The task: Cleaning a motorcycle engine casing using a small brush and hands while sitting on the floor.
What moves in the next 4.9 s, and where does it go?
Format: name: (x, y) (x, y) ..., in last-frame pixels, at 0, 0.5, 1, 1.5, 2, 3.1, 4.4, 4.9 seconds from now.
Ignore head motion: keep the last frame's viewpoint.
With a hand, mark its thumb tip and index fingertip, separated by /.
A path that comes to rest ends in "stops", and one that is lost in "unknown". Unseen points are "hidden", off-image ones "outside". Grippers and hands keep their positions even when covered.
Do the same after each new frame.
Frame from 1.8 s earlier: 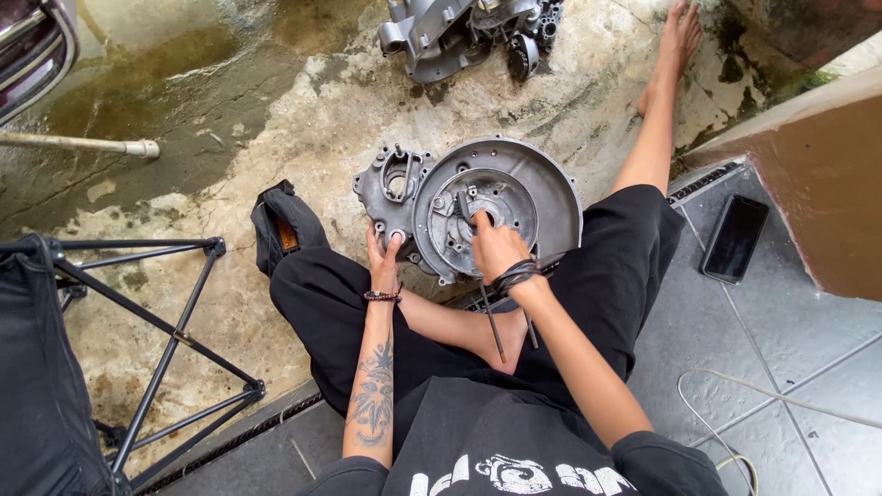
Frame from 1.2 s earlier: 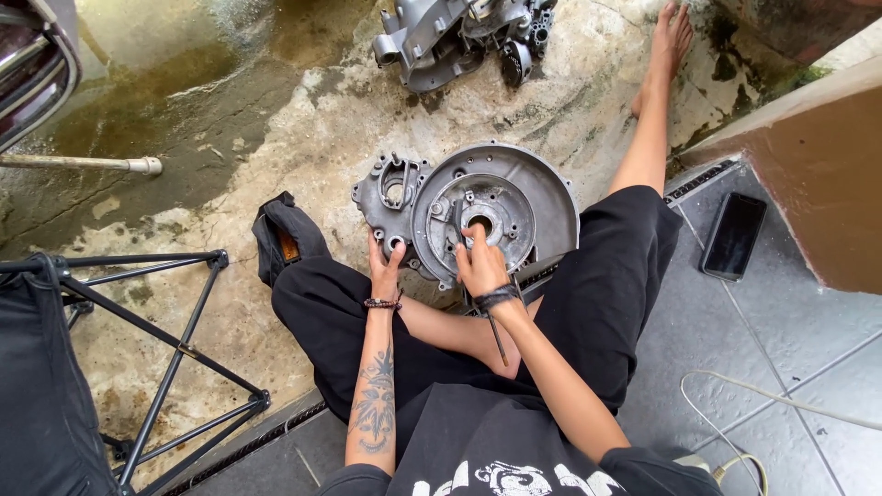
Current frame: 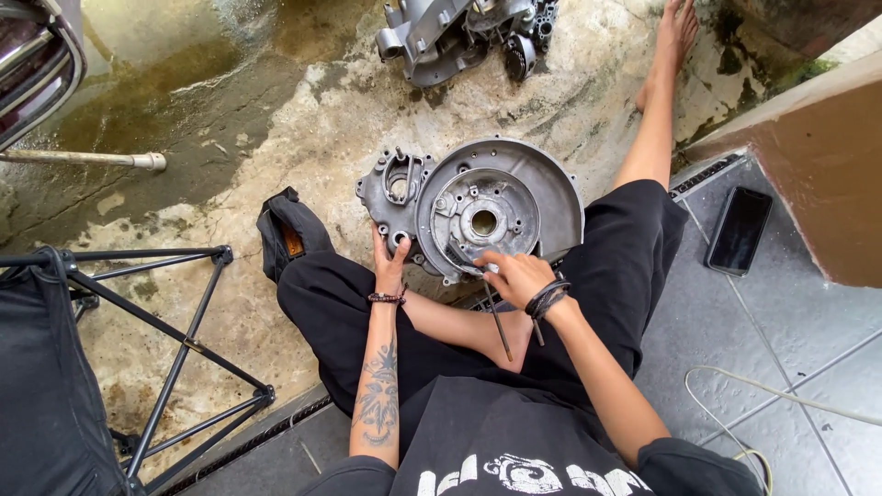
small black brush: (471, 262) (460, 238) (455, 233) (462, 248) (458, 236) (510, 198) (527, 232) (522, 228)
right hand: (489, 275)/(484, 267) (461, 259)/(460, 246) (453, 257)/(452, 246) (458, 266)/(460, 257) (460, 256)/(464, 249) (522, 217)/(519, 208) (531, 238)/(530, 231) (534, 239)/(532, 231)

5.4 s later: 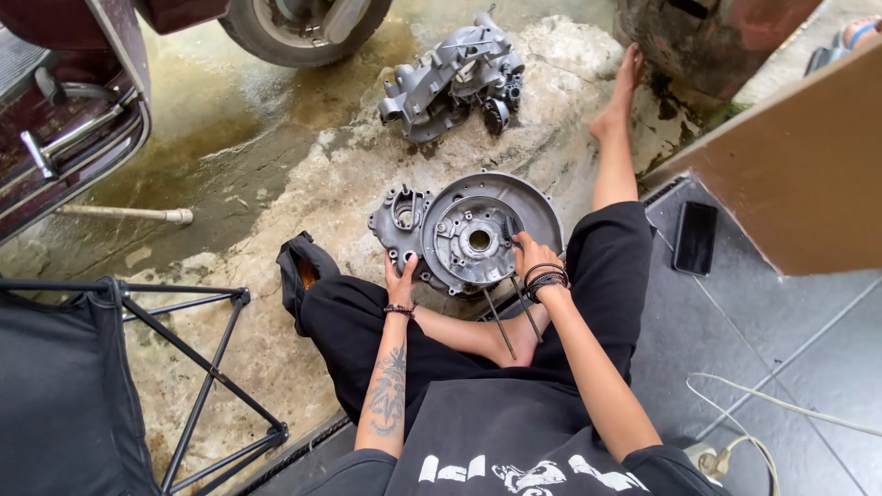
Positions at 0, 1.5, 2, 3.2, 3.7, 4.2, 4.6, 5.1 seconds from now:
small black brush: (511, 238) (540, 255) (540, 250) (538, 249) (539, 247) (556, 262) (538, 240) (541, 261)
left hand: (412, 249)/(385, 244) (393, 245)/(388, 246) (407, 243)/(382, 241) unknown
right hand: (514, 249)/(513, 240) (553, 273)/(556, 252) (546, 257)/(539, 273) (544, 259)/(541, 280) (550, 260)/(547, 280) (566, 277)/(564, 298) (545, 254)/(541, 274) (548, 277)/(541, 295)

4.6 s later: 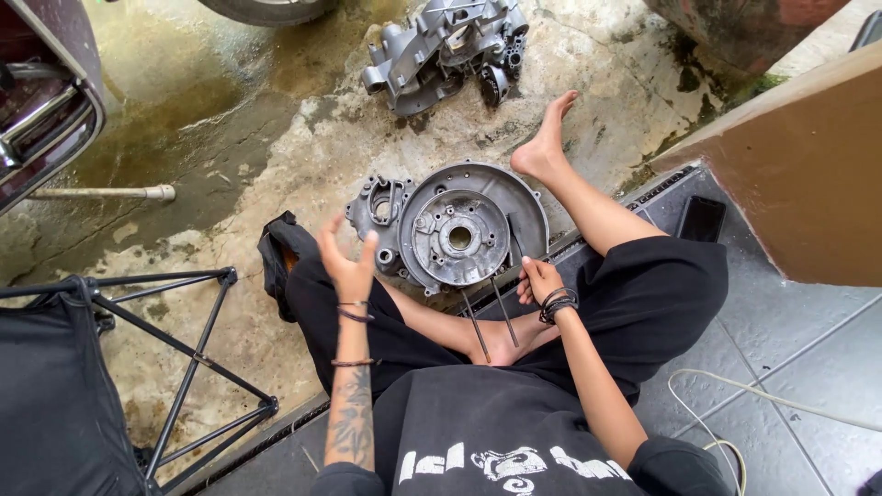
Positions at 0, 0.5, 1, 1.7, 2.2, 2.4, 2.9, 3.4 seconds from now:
small black brush: (518, 242) (520, 264) (520, 260) (530, 258) (534, 273) (530, 254) (541, 277) (532, 269)
left hand: (374, 234)/(342, 215) (392, 251)/(350, 243) (389, 253)/(363, 244) stops
right hand: (524, 258)/(519, 278) (526, 281)/(517, 299) (540, 275)/(520, 290) (536, 278)/(528, 300) (541, 293)/(533, 316) (534, 274)/(525, 296) (547, 299)/(543, 320) (531, 289)/(522, 300)

